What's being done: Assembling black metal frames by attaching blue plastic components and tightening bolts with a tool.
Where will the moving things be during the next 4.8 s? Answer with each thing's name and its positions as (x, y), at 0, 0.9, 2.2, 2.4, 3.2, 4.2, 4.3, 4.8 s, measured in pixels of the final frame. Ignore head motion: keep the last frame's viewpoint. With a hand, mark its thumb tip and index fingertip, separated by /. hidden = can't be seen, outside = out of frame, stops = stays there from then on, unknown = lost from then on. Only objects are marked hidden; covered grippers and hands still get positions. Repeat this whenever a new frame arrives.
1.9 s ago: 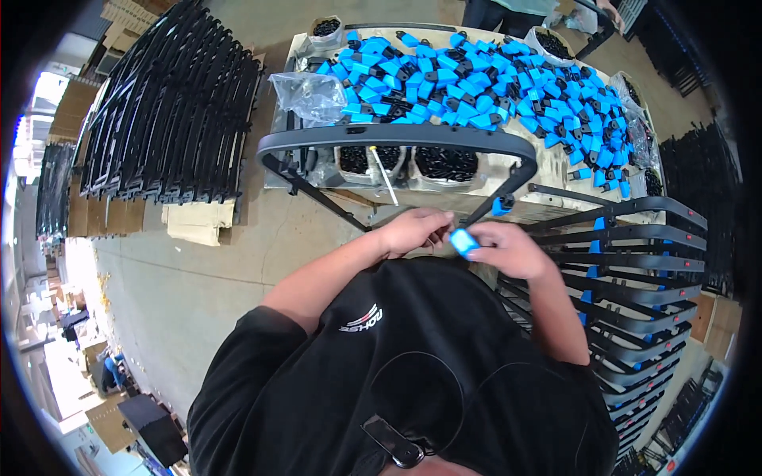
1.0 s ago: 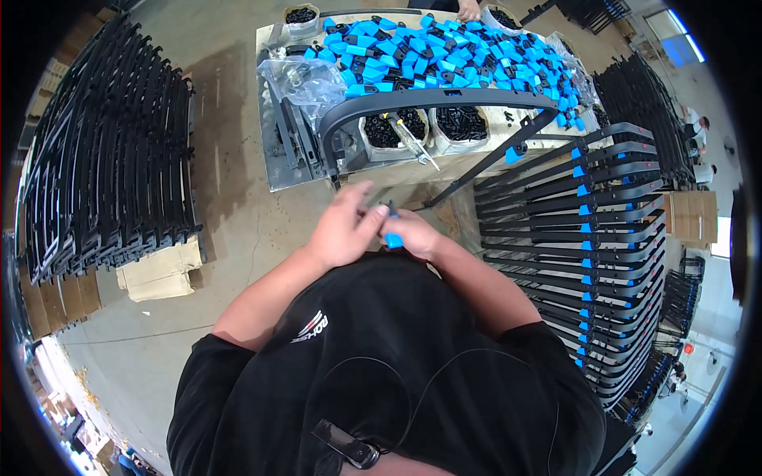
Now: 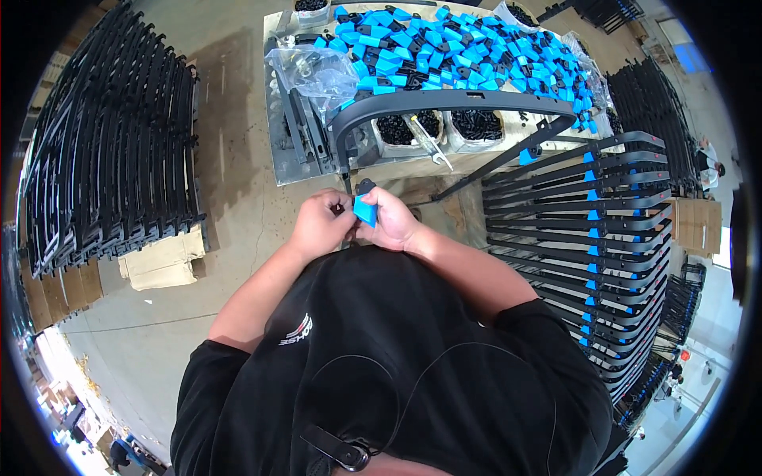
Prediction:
blue and black plastic component: (366, 208) (347, 188) (351, 181) (354, 182) (348, 184) stops
small black bolt: (338, 209) (333, 178) hidden hidden hidden hidden hidden hidden
small black nut: hidden hidden (368, 206) (365, 206) (350, 172) (349, 174) (349, 173) hidden
left hand: (348, 213)/(347, 210) (328, 175)/(331, 182) (360, 211)/(361, 196) (364, 213)/(365, 200) (339, 176)/(330, 180) stops
right hand: (363, 196)/(344, 206) (339, 203)/(347, 193) (375, 165)/(358, 183) (376, 164)/(358, 180) (352, 176)/(350, 171) (352, 174)/(351, 176) (351, 171)/(351, 180) (352, 164)/(350, 172)

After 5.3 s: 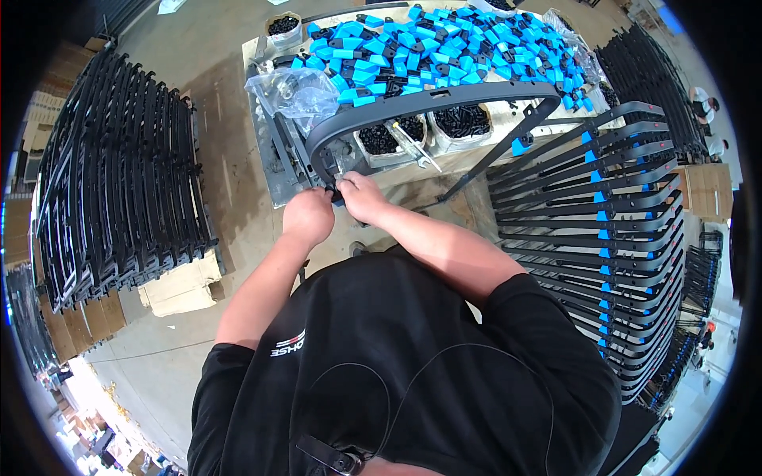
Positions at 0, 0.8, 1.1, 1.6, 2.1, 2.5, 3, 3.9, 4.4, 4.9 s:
silver ratchet wrench: (411, 148) (398, 133) (378, 195) (386, 204) (438, 209) (448, 231) (436, 249) (417, 245) (413, 242) (353, 200)
yellow and black hex key tool: (402, 134) (396, 127) (366, 186) (349, 200) (303, 222) (305, 212) (304, 210) (304, 207) (301, 205) (310, 228)
left hand: (329, 196)/(323, 203) (330, 195)/(324, 202) (356, 196)/(340, 194) (344, 208)/(337, 199) (291, 208)/(295, 211) (298, 196)/(299, 198) unknown
right hand: (340, 179)/(341, 185) (400, 145)/(408, 135) (393, 208)/(398, 191) (411, 216)/(408, 202) (439, 219)/(440, 215) (448, 243)/(453, 246) (436, 259)/(445, 260) (418, 256)/(427, 254) (412, 251)/(420, 248) (357, 209)/(360, 204)

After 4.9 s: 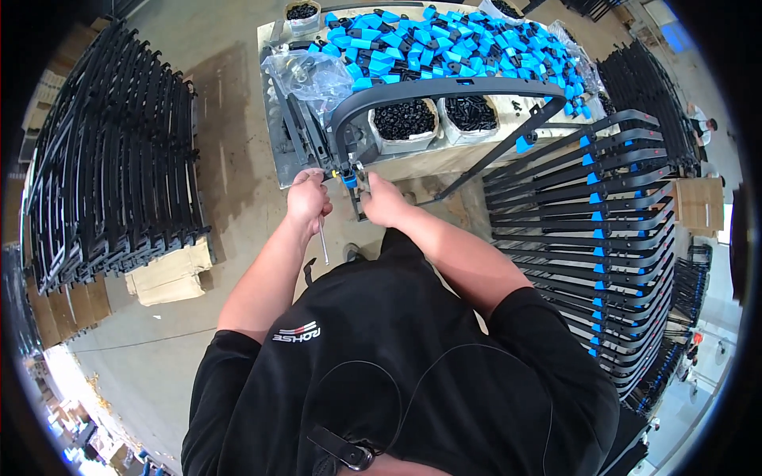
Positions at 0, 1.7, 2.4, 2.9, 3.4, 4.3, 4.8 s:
silver ratchet wrench: (363, 183) (359, 179) (359, 209) (366, 204) (361, 214) (358, 201) (356, 189)
yellow and black hex key tool: (319, 208) (318, 195) (313, 195) (317, 193) (313, 197) (312, 191) (314, 190)
left hand: (319, 173)/(322, 173) (325, 171)/(322, 179) (325, 172)/(321, 179) (326, 170)/(324, 178) (324, 174)/(319, 178) (322, 175)/(305, 172) (334, 196)/(327, 197)
right hand: (365, 195)/(367, 190) (356, 188)/(360, 188) (351, 196)/(353, 201) (350, 198)/(354, 200) (353, 204)/(356, 209) (353, 220)/(367, 200) (350, 224)/(370, 200)

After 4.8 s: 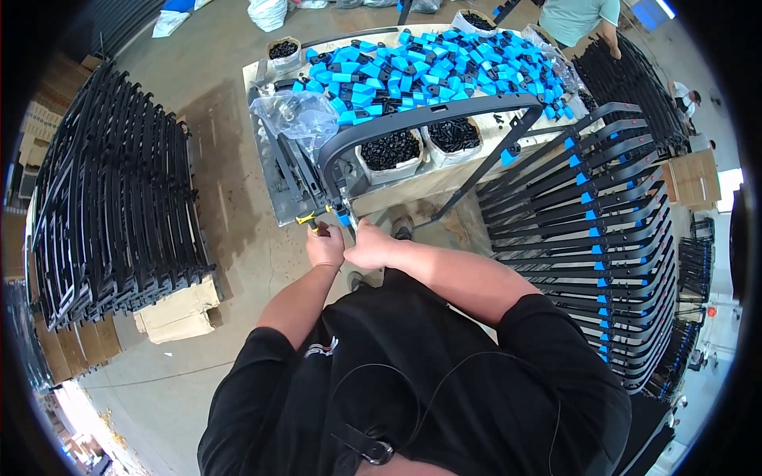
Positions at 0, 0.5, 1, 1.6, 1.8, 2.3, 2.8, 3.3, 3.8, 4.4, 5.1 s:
silver ratchet wrench: (352, 220) (358, 222) (367, 217) (353, 219) (353, 219) (359, 224) (445, 233) (431, 189) (477, 183) (496, 185) (510, 184)
yellow and black hex key tool: (313, 224) (313, 226) (311, 222) (310, 225) (309, 226) (312, 224) (291, 229) (457, 197) (526, 177) (516, 152) (507, 151)
left hand: (332, 228)/(326, 229) (337, 235)/(336, 241) (332, 228)/(330, 238) (338, 238)/(330, 243) (331, 236)/(327, 240) (330, 223)/(328, 225) (307, 226)/(304, 231) (452, 219)/(450, 213) (487, 182)/(480, 178) (507, 162)/(491, 157) (514, 168)/(509, 169)
right hand: (349, 253)/(367, 229) (360, 239)/(364, 231) (365, 229)/(370, 220) (356, 244)/(362, 228) (354, 251)/(363, 230) (355, 241)/(364, 224) (433, 242)/(436, 241) (449, 191)/(429, 190) (527, 175)/(523, 176) (522, 139)/(512, 145) (516, 142)/(506, 148)

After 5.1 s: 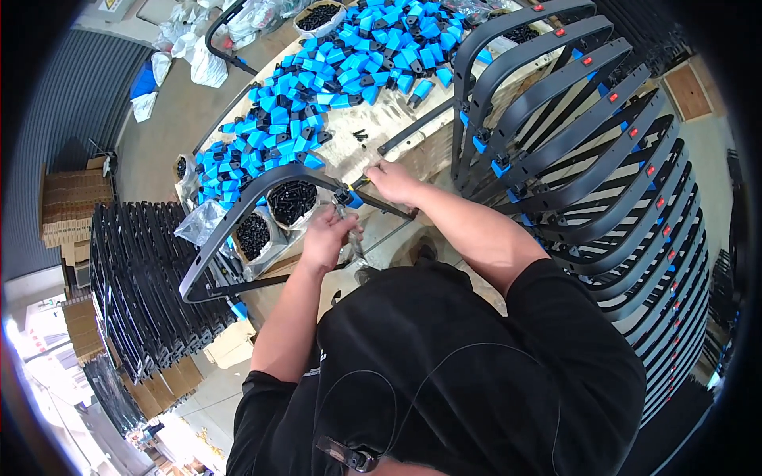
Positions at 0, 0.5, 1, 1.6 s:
yellow and black hex key tool: (363, 181) (363, 185) (376, 174) (378, 175)
left hand: (351, 216)/(354, 215) (357, 222)/(356, 222) (368, 226)/(365, 226) (370, 227)/(373, 232)

